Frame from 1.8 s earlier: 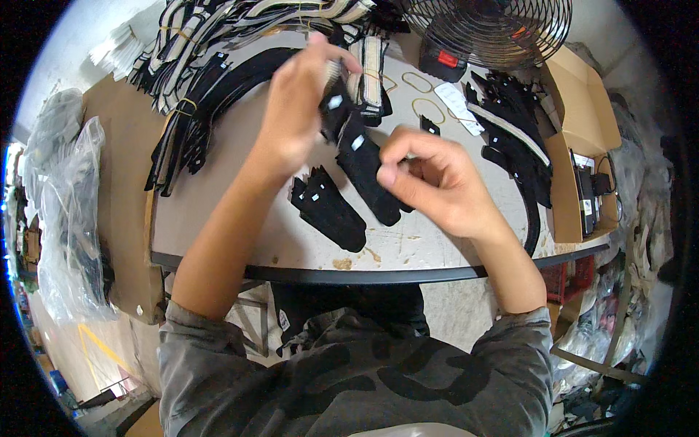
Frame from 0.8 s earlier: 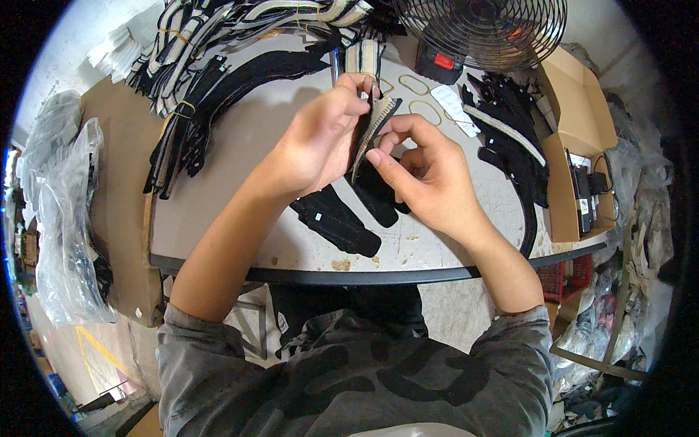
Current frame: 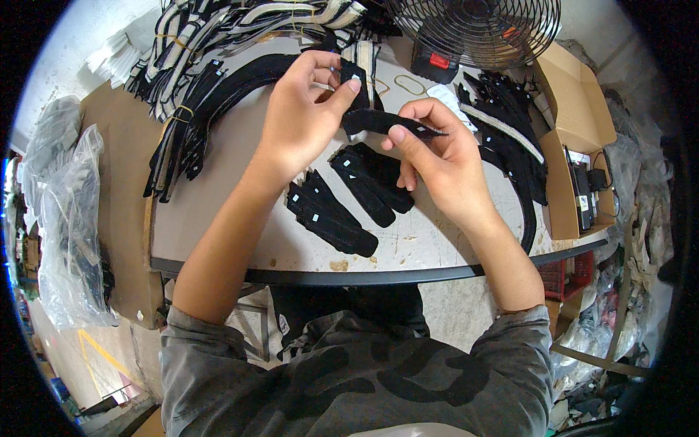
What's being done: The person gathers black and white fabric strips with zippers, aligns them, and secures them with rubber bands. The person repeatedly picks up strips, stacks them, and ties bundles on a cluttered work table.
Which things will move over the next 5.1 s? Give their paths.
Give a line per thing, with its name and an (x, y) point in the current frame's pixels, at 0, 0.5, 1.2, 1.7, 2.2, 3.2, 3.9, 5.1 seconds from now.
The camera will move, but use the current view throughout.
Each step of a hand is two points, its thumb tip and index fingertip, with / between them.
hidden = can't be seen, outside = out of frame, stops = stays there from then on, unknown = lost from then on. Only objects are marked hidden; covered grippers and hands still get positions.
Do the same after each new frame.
stack of black and white strips: (371, 182) (371, 182) (371, 182) (371, 182) (373, 171) (372, 170) (369, 161) (367, 129)
pair of black and white strips: (366, 116) (383, 133) (394, 139) (381, 155) hidden hidden hidden hidden
left hand: (356, 85)/(343, 68) (384, 111)/(378, 98) (388, 106)/(383, 104) (352, 141)/(345, 135) (346, 144)/(341, 139) (351, 182)/(354, 151) (343, 168)/(352, 135) (362, 86)/(380, 66)
right hand: (388, 132)/(393, 119) (384, 137)/(398, 135) (398, 124)/(402, 119) (377, 164)/(381, 137) (374, 198)/(384, 146) (377, 186)/(378, 150) (377, 178)/(377, 143) (390, 132)/(387, 106)

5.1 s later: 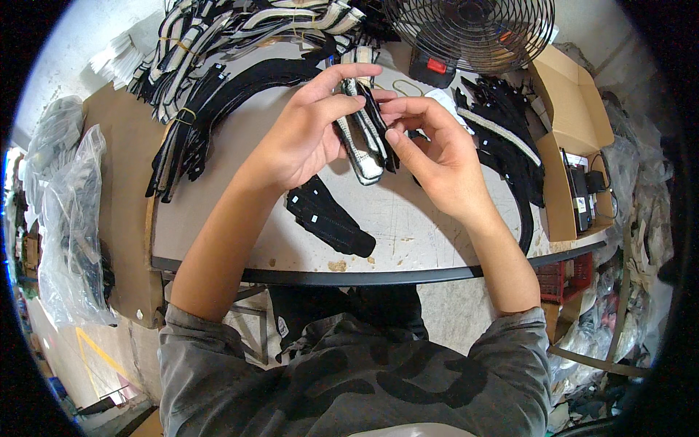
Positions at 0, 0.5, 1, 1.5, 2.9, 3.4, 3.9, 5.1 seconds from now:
stack of black and white strips: (364, 131) (368, 137) (368, 137) (367, 140) (369, 146) (372, 134) (374, 129) (391, 184)
left hand: (360, 91)/(377, 71) (369, 98)/(379, 78) (373, 102)/(382, 79) (376, 108)/(382, 83) (389, 122)/(393, 82) (361, 127)/(382, 70) (358, 149)/(382, 71) (333, 125)/(329, 114)
right hand: (387, 135)/(384, 110) (395, 129)/(391, 113) (397, 127)/(396, 116) (390, 137)/(392, 125) (394, 137)/(397, 124) (383, 148)/(394, 128) (376, 157)/(388, 126) (363, 178)/(372, 144)

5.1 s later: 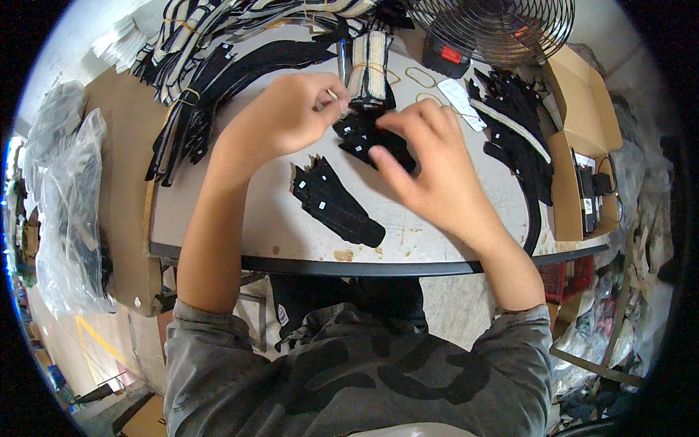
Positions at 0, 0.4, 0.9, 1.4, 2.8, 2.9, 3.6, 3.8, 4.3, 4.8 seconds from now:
stack of black fabric strips: (334, 203) (320, 222) (420, 101) (384, 117) (387, 118) stops
left hand: (345, 109)/(340, 98) (337, 85)/(337, 81) (387, 75)/(389, 63) (386, 73)/(393, 56) (391, 83)/(394, 68) (390, 84)/(394, 68) (394, 83)/(397, 70) (394, 80)/(400, 71) (388, 87)/(402, 71) (390, 77)/(405, 71)
right hand: (374, 166)/(385, 130) (338, 240)/(331, 203) (408, 122)/(433, 95) (409, 121)/(410, 95) (413, 119)/(413, 107) (416, 118)/(414, 107) (414, 120)/(416, 109) (415, 126)/(412, 112) (406, 130)/(414, 115) (400, 137)/(406, 117)

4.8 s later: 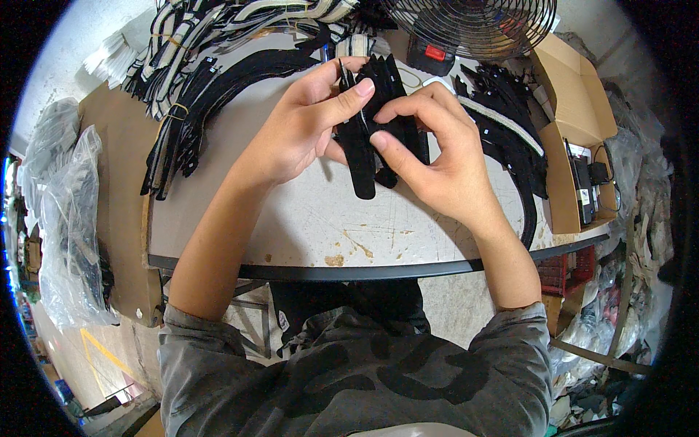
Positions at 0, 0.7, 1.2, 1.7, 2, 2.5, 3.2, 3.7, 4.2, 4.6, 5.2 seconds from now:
left hand: (365, 81)/(384, 73) (349, 97)/(380, 71) (350, 119)/(374, 67) (354, 111)/(364, 59) (351, 112)/(364, 59) (351, 117)/(369, 57) (354, 118)/(373, 58) (352, 116)/(370, 58) (348, 118)/(366, 64) (349, 119)/(374, 62) (354, 122)/(377, 60)
right hand: (382, 140)/(387, 119) (385, 138)/(390, 116) (390, 132)/(389, 113) (415, 110)/(416, 78) (403, 112)/(407, 98) (405, 110)/(406, 97) (406, 113)/(408, 97) (406, 112)/(410, 93) (400, 115)/(408, 94) (396, 115)/(402, 101) (405, 112)/(404, 100)

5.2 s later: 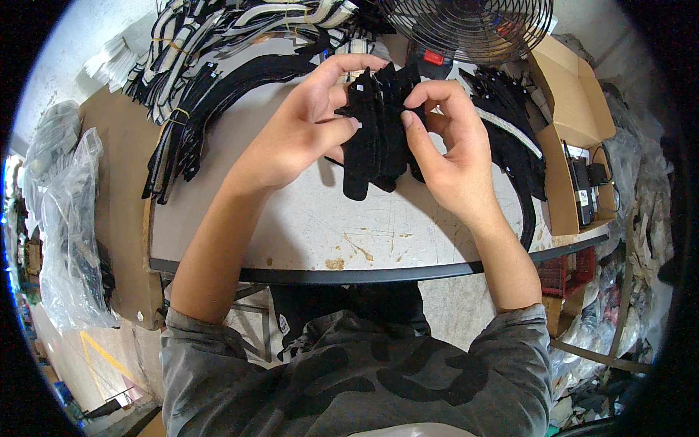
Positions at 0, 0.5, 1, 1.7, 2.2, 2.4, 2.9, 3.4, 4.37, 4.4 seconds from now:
left hand: (354, 127)/(377, 65) (355, 124)/(370, 67) (355, 123)/(365, 74) (354, 126)/(363, 81) (369, 114)/(362, 84) (365, 114)/(361, 85) (368, 117)/(356, 90) (358, 126)/(364, 83) (368, 124)/(366, 84) (368, 123)/(366, 84)
right hand: (404, 116)/(403, 104) (400, 122)/(396, 112) (402, 121)/(400, 107) (399, 126)/(398, 110) (380, 139)/(390, 116) (380, 137)/(391, 115) (385, 133)/(390, 115) (390, 132)/(393, 117) (386, 141)/(388, 124) (385, 141)/(388, 123)

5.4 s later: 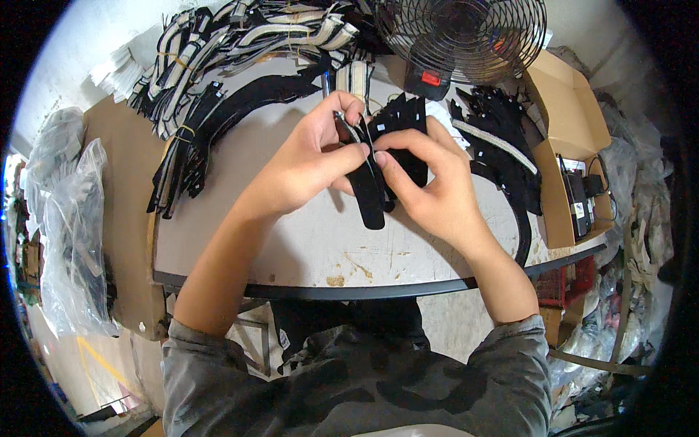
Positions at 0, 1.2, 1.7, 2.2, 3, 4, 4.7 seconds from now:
stack of black fabric strips: (372, 162) (450, 130) (393, 140) (385, 149) (329, 229) (339, 201) (379, 101)
left hand: (364, 148)/(355, 122) (320, 110)/(320, 102) (356, 148)/(351, 104) (367, 112)/(368, 100) (316, 246)/(317, 188) (312, 211)/(307, 183) (377, 82)/(341, 53)
right hand: (387, 158)/(387, 145) (445, 131)/(448, 127) (404, 156)/(415, 84) (397, 144)/(400, 104) (339, 235)/(314, 198) (353, 207)/(337, 187) (375, 144)/(386, 90)

